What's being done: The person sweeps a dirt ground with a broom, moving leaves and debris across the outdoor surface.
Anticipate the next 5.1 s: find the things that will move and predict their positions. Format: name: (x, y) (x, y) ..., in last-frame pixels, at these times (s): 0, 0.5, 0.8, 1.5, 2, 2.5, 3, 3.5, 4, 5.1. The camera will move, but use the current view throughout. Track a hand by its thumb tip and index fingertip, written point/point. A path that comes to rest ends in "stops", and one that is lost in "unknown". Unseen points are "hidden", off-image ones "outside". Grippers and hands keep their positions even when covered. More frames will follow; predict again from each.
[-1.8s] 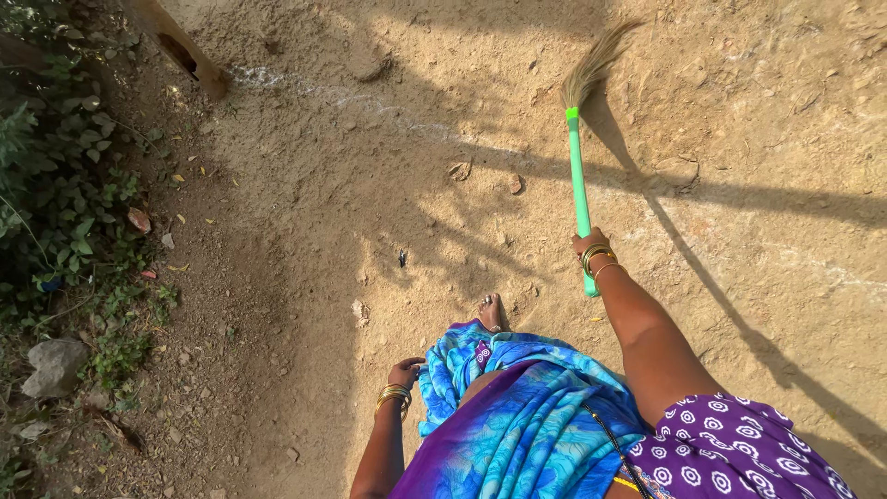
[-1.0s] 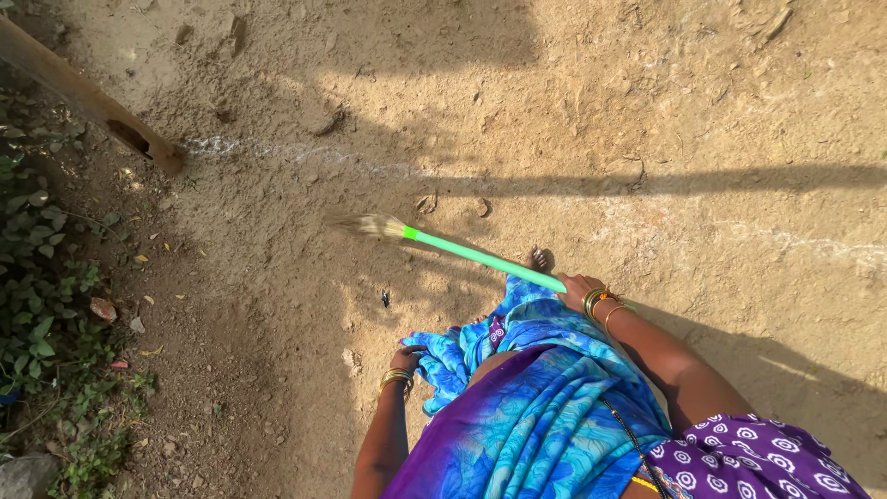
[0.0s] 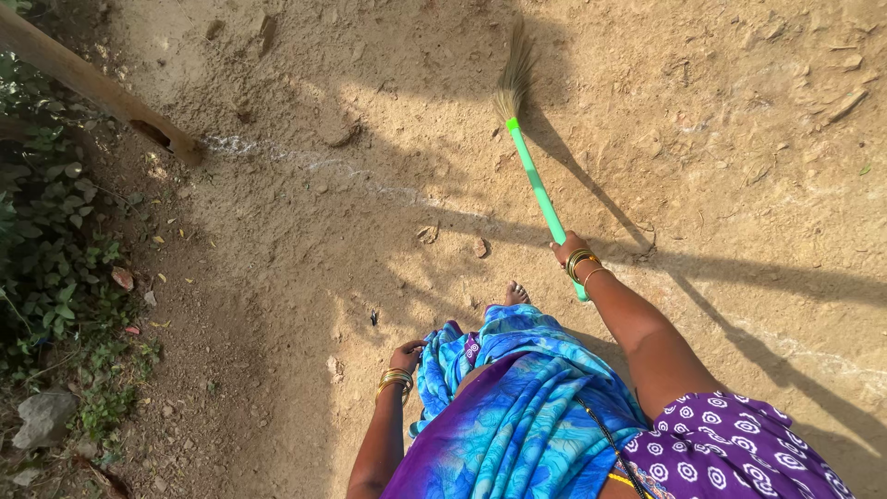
grass broom with green handle: (528, 162) (465, 202) (477, 154) (520, 17) (407, 106) outside outside outside outside outside
left hand: (427, 340)/(433, 334) (433, 313)/(434, 306) (416, 292)/(421, 283) (366, 201)/(372, 196) (359, 185)/(366, 179) (369, 162)/(379, 157) (408, 90)/(415, 87) (430, 60)/(436, 60) (452, 34)/(449, 38) outside
right hand: (548, 243)/(563, 242) (546, 262)/(552, 251) (564, 250)/(575, 241) (521, 94)/(529, 102) (486, 162)/(496, 154) (557, 124)/(571, 123) outside/(638, 13) (558, 4)/(572, 8) (555, 25)/(563, 23) outside

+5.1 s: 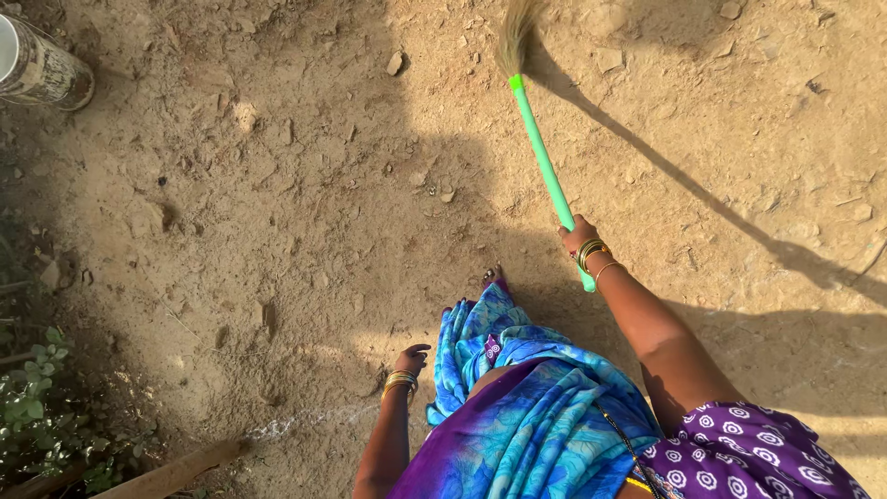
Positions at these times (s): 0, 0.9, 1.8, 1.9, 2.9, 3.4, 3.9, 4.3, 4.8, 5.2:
grass broom with green handle: (534, 134) (576, 58) outside outside outside outside outside outside outside outside
left hand: (434, 346)/(440, 335) (411, 290)/(418, 278) (413, 134)/(417, 131) (409, 148)/(412, 142) (310, 88)/(319, 84) (293, 50)/(302, 44) outside outside outside outside
right hand: (559, 225)/(571, 227) (571, 154)/(580, 163) (549, 16)/(562, 22) (548, 10)/(559, 19) outside outside outside outside outside outside

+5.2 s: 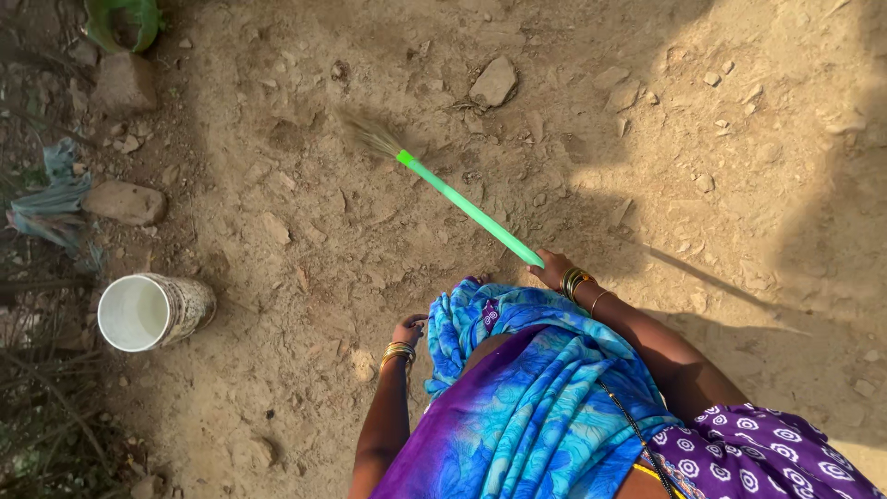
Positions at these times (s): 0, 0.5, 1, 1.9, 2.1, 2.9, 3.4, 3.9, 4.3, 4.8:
grass broom with green handle: (455, 195) (649, 128) (648, 93) (813, 19) outside outside outside outside outside outside
left hand: (429, 310)/(436, 302) (431, 290)/(440, 281) (492, 234)/(499, 229) (546, 186)/(550, 180) (557, 142)/(560, 140) outside outside outside outside outside
right hand: (521, 266)/(533, 263) (628, 230)/(633, 240) (635, 181)/(645, 187) (765, 105)/(763, 123) (725, 87)/(734, 96) outside outside outside outside outside

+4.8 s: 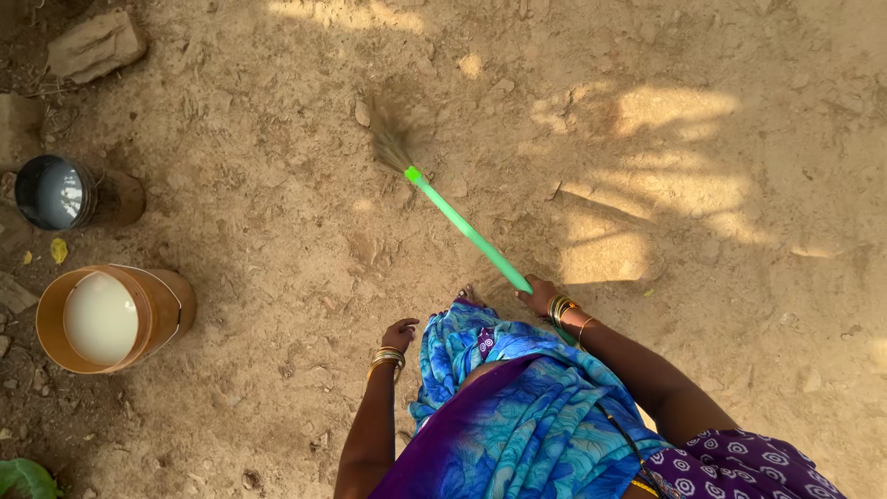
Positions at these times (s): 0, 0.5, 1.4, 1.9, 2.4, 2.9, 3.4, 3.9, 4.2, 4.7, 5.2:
grass broom with green handle: (455, 218) (575, 105) outside outside outside outside outside outside outside outside outside
left hand: (417, 321)/(428, 308) (415, 289)/(423, 279) (448, 140)/(452, 131) (425, 44)/(427, 45) outside outside outside outside outside outside outside
right hand: (512, 289)/(522, 283) (577, 194)/(585, 201) (584, 82)/(592, 85) outside outside outside outside outside outside outside outside

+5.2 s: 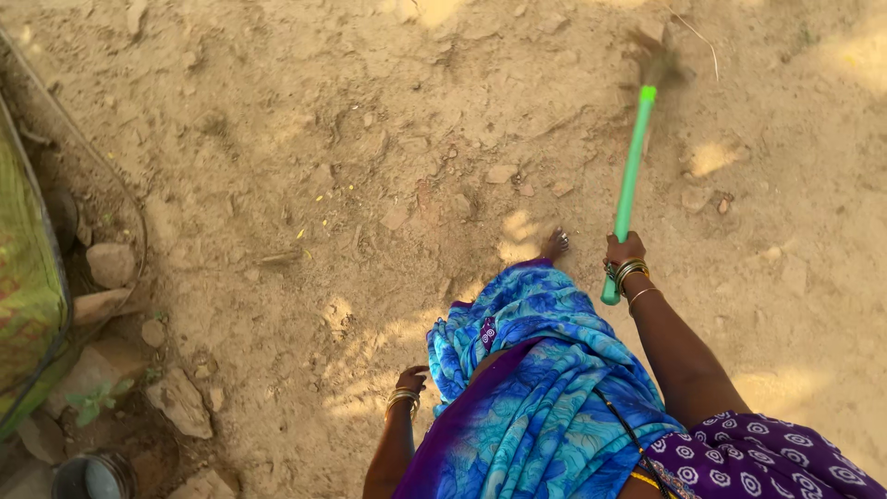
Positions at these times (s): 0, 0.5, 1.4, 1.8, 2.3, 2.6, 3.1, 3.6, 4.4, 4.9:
grass broom with green handle: (633, 157) (617, 114) (714, 74) (872, 49) (805, 16) (883, 64) outside outside outside outside
left hand: (433, 363)/(436, 352) (489, 225)/(496, 219) (567, 153)/(562, 151) (591, 99)/(595, 104) (644, 13)/(652, 19) (655, 0)/(660, 4) outside outside outside outside
right hand: (608, 227)/(613, 236) (626, 202)/(633, 207) (705, 164)/(708, 175) (810, 119)/(805, 138) (787, 121)/(786, 137) (830, 128)/(824, 151) (837, 49)/(840, 65) outside outside outside

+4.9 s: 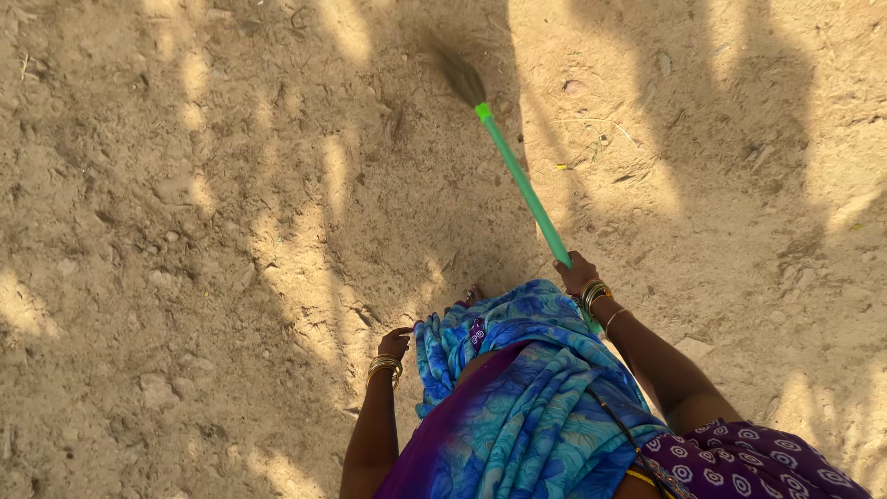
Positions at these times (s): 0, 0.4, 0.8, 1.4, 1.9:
grass broom with green handle: (516, 171) (593, 138) (578, 78) (737, 49) (545, 25)
left hand: (413, 329)/(419, 319) (430, 287)/(433, 277) (446, 204)/(452, 196) (456, 190)/(461, 185) (478, 127)/(481, 117)
right hand: (554, 260)/(564, 262) (583, 205)/(589, 217) (599, 172)/(608, 181) (684, 129)/(688, 146) (571, 104)/(581, 113)

